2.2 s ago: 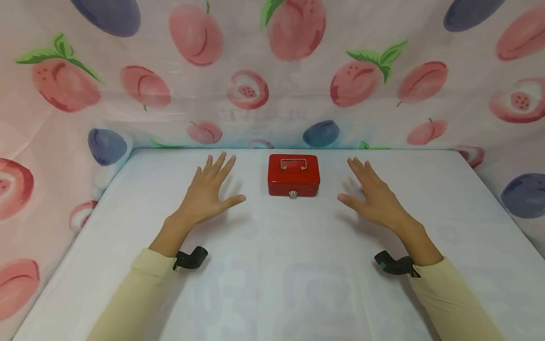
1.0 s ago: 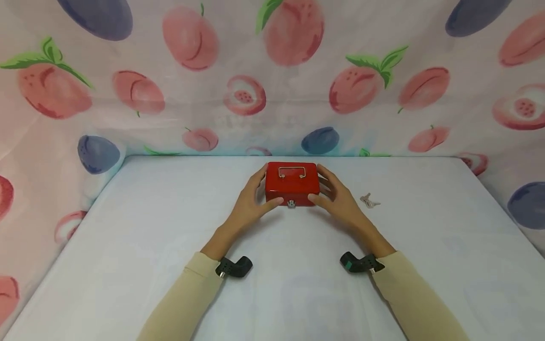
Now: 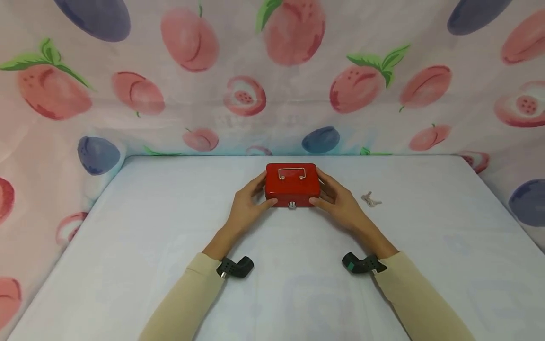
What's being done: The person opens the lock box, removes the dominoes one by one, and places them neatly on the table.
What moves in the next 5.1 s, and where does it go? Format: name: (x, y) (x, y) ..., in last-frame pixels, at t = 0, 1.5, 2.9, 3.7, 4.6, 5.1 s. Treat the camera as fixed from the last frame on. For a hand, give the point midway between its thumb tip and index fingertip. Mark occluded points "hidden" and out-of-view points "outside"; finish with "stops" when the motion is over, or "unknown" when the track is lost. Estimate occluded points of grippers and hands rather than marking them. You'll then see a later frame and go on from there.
red metal lock box: (292, 185) (289, 192) (288, 195) (289, 195) (291, 201) (290, 204)
left hand: (273, 185) (273, 196) (274, 199) (274, 200) (275, 204) (273, 206)
right hand: (314, 184) (312, 191) (330, 189) (322, 197) (316, 204) (314, 207)

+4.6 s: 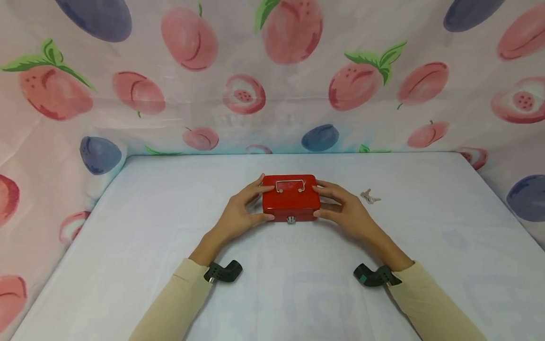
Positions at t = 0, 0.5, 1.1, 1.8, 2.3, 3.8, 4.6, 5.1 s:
red metal lock box: (290, 198) (290, 201) (289, 202) (289, 204) (288, 206) (288, 210) stops
left hand: (275, 201) (273, 204) (273, 206) (273, 210) (272, 212) stops
right hand: (316, 201) (314, 204) (313, 206) (313, 209) (313, 212) (311, 220) stops

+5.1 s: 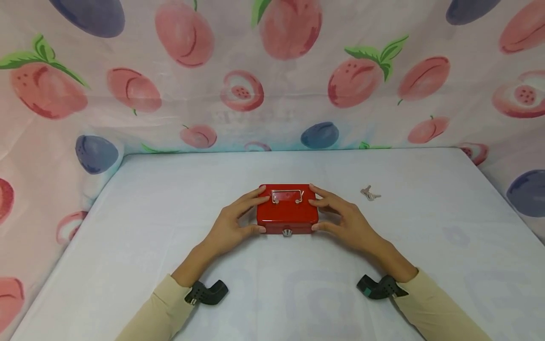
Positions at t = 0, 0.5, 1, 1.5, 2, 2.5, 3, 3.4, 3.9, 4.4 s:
red metal lock box: (287, 208) (287, 208) (287, 207) (287, 204) (287, 202) (286, 201) stops
left hand: (268, 213) (268, 212) (268, 209) (267, 205) (266, 199) (265, 196) (266, 193) stops
right hand: (311, 216) (311, 214) (313, 210) (313, 205) (312, 200) (312, 197) (312, 194) (312, 193) (311, 200) (311, 204)

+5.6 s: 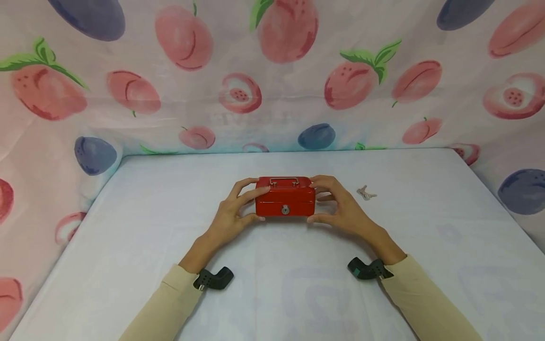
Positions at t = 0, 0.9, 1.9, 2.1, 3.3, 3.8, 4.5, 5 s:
left hand: (268, 204) (266, 200) (265, 198) (264, 198) (266, 198) (265, 196) stops
right hand: (311, 203) (312, 201) (313, 197) (313, 196) (312, 197) (312, 194) (314, 191) (341, 184)

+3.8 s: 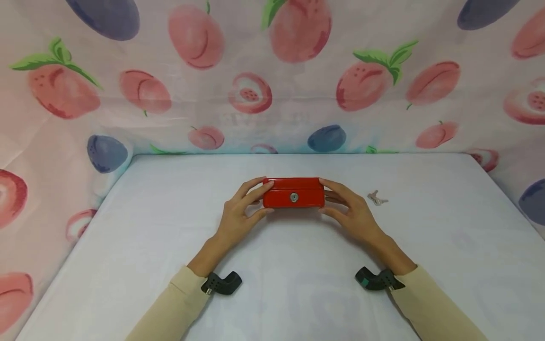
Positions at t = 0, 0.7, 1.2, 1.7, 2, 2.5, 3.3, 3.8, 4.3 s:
right hand: (322, 197) (324, 194) (351, 187) (374, 190) (376, 195) (372, 198) (376, 189) (372, 192) (375, 194)

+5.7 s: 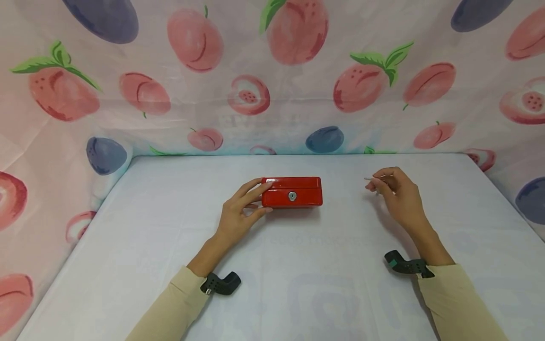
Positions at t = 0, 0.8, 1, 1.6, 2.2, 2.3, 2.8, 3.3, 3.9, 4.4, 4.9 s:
bunch of small silver keys: (374, 184) (364, 185) (356, 190) (373, 188) (360, 180) (355, 179) (354, 187) (355, 189) (348, 188) (328, 197) (319, 200)
right hand: (374, 180) (362, 181) (356, 188) (352, 181) (355, 184) (354, 184) (348, 179) (349, 190) (346, 187) (329, 200) (320, 200)

